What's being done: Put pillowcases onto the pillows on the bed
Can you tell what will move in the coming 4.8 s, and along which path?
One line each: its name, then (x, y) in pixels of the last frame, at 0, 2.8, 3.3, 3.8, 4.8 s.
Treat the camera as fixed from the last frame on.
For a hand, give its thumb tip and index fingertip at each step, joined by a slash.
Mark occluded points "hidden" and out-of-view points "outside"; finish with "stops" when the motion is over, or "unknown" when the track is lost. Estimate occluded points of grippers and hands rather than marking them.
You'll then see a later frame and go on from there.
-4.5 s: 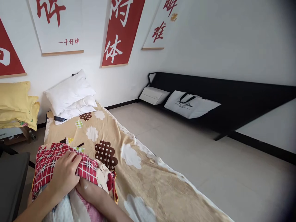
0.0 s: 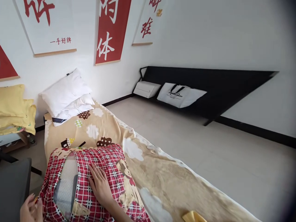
red plaid pillowcase with puppy print: (92, 184) (84, 189) (90, 181) (92, 184) (89, 149)
pastel patterned pillow insert: (66, 184) hidden hidden (72, 199) hidden
left hand: (44, 191)/(40, 187) (39, 194)/(40, 195) unknown
right hand: (89, 177)/(89, 166) (129, 167)/(129, 170) (136, 154)/(136, 154) (147, 164)/(143, 161) (139, 159)/(140, 163)

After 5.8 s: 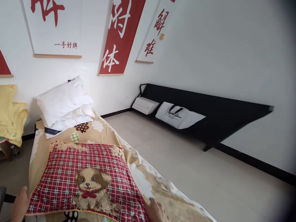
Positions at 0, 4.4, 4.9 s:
right hand: (131, 183)/(131, 181) outside unknown

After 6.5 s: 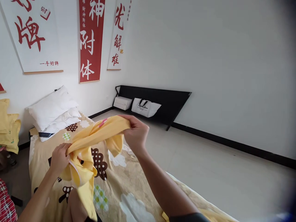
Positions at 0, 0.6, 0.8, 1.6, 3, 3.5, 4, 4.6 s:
yellow pillowcase with rabbit print: (90, 151) (74, 166) (77, 170) (73, 201) (77, 179) (77, 181) (77, 182) (87, 137)
left hand: (67, 152)/(72, 146) (39, 145)/(40, 144) (39, 149)/(39, 147) outside/(88, 209) (18, 178)/(17, 177) unknown
right hand: (124, 129)/(117, 117) (119, 128)/(114, 125) (115, 135)/(113, 136) unknown

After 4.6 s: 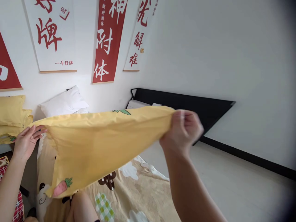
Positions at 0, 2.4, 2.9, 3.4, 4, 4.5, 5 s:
yellow pillowcase with rabbit print: (99, 143) (96, 201) (88, 190) (88, 133) (86, 150) (86, 167) (85, 167)
right hand: (173, 111)/(169, 117) (184, 196)/(186, 203) (135, 169)/(140, 173) (149, 120)/(146, 120) (139, 160)/(138, 161) (137, 187)/(137, 186) (117, 184)/(114, 175)

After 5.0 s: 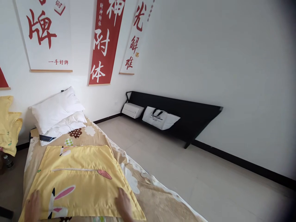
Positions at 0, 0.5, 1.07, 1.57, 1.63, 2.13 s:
yellow pillowcase with rabbit print: (80, 182) (80, 182) (81, 179) (81, 179) (80, 179) (79, 174)
left hand: (40, 203)/(43, 195) (53, 196)/(54, 187) (65, 188)/(70, 179) (49, 189)/(54, 180) (53, 185)/(60, 176) (60, 151)/(60, 147)
right hand: (116, 202)/(112, 190) (95, 199)/(94, 188) (69, 190)/(66, 178) (114, 188)/(116, 182) (98, 180)/(99, 174) (91, 154)/(93, 151)

